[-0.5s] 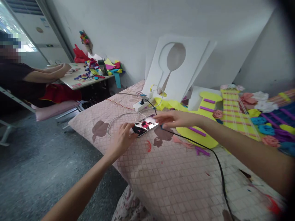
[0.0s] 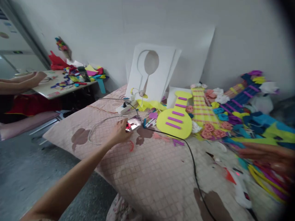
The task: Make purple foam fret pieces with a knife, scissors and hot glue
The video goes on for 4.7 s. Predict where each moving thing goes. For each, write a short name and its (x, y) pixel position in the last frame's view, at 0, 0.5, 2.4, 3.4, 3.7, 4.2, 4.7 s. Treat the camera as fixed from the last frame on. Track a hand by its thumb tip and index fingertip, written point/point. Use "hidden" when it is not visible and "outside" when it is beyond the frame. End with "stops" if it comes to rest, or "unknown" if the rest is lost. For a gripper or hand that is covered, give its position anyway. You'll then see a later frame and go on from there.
black smartphone: (133, 125) (132, 115) (129, 119) stops
purple foam strip: hidden hidden (207, 152) (168, 160) stops
white hot glue gun: (238, 182) (238, 182) (238, 182) (238, 182) (234, 178) (240, 174) (246, 170)
left hand: (130, 131)/(128, 120) (137, 121)/(127, 113) (154, 153)/(152, 156) (164, 160)/(166, 160) (166, 161)/(168, 159) (164, 118)/(163, 115) (168, 111)/(165, 111)

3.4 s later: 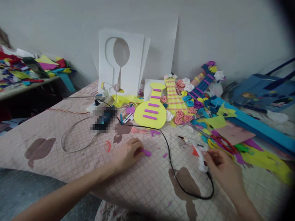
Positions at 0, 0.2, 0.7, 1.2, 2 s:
white hot glue gun: (200, 153) (199, 153) (202, 149) (206, 145) (272, 74)
yellow foam guitar with purple frets: (152, 109) (152, 109) (152, 109) (152, 110) (186, 169)
left hand: (142, 153)/(143, 153) (143, 154)/(145, 151) (140, 112)/(139, 109) (144, 105)/(141, 105) (163, 147)/(161, 142)
right hand: (204, 154)/(208, 155) (197, 158)/(206, 162) unknown

